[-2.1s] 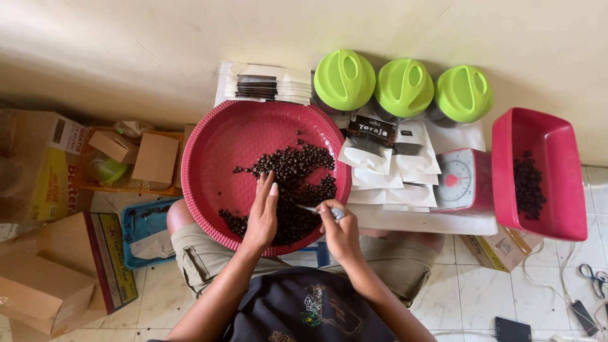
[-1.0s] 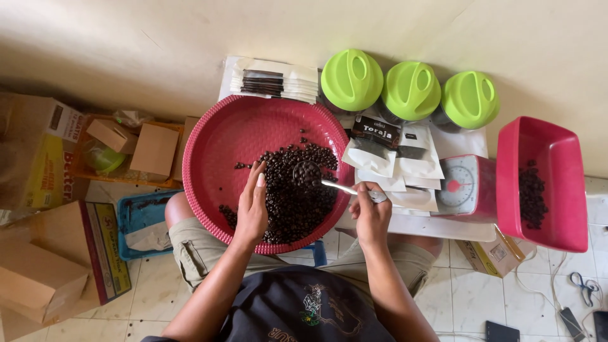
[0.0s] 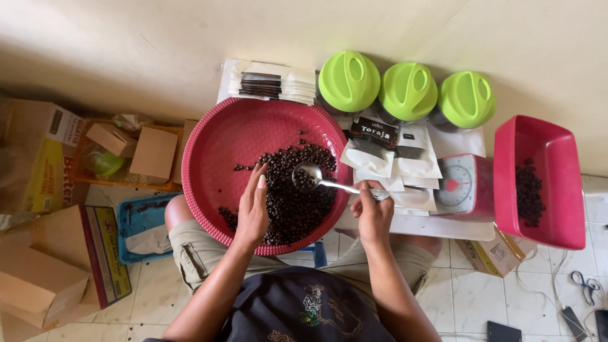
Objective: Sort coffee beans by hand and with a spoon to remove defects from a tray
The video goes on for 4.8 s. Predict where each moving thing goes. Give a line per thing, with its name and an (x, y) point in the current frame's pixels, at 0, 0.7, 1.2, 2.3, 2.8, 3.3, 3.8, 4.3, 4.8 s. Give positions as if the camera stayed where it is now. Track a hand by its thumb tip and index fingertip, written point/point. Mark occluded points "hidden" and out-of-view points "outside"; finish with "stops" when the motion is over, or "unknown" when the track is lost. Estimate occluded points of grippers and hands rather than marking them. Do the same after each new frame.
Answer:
metal spoon: (334, 185) (335, 185) (336, 186) (336, 189) (341, 189) (427, 176) (587, 201) (470, 180) (335, 181)
left hand: (263, 179)/(267, 162) (263, 179)/(268, 162) (264, 178)/(269, 162) (265, 178)/(272, 163) (270, 180)/(275, 165) (284, 181)/(282, 166) (283, 181)/(280, 164) (279, 181)/(276, 167) (269, 184)/(263, 172)
right hand: (363, 183)/(354, 190) (363, 183)/(353, 189) (365, 184)/(355, 189) (363, 188)/(353, 193) (368, 189)/(359, 193) (465, 190)/(471, 191) (607, 232)/(599, 225) (499, 206)/(490, 199) (349, 195)/(340, 193)

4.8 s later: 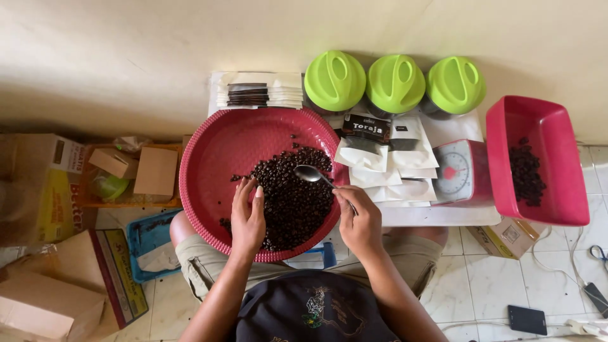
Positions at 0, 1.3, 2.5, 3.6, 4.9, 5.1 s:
metal spoon: (325, 181) (327, 192) (330, 185) (332, 185) (337, 188) (340, 187)
right hand: (340, 193)/(332, 192) (351, 189)/(342, 194) (360, 181)/(350, 187) (360, 182)/(351, 189) (366, 184)/(357, 190) (370, 183)/(361, 190)

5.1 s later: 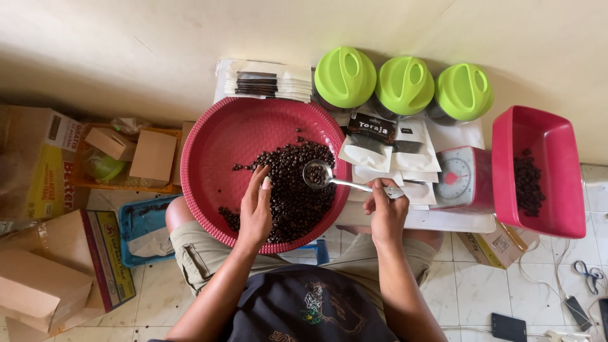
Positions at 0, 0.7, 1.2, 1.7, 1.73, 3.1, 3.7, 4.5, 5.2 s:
metal spoon: (347, 183) (460, 177) (590, 204) (538, 189) (515, 186) (328, 189) (337, 184) (339, 183) (341, 179)
right hand: (377, 182)/(368, 188) (494, 195)/(496, 191) outside (552, 223)/(554, 217) (532, 216)/(530, 210) (351, 188)/(341, 191) (364, 184)/(354, 188) (367, 182)/(356, 186) (369, 180)/(360, 185)

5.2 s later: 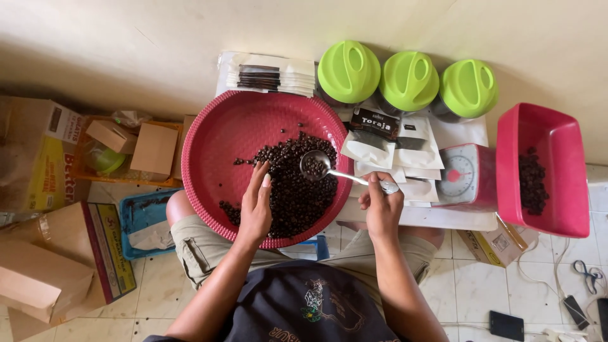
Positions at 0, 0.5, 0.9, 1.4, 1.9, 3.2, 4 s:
metal spoon: (344, 175) (342, 177) (346, 175) (347, 177) (353, 177) (586, 214) (381, 177)
left hand: (268, 178)/(268, 160) (269, 178)/(269, 159) (270, 178)/(271, 160) (270, 178)/(272, 160) (272, 179)/(274, 161) (291, 182)/(292, 167) (283, 186)/(283, 171)
right hand: (372, 175)/(362, 180) (372, 176)/(362, 181) (374, 177)/(364, 181) (376, 176)/(366, 181) (385, 177)/(374, 182) outside (405, 190)/(406, 184)

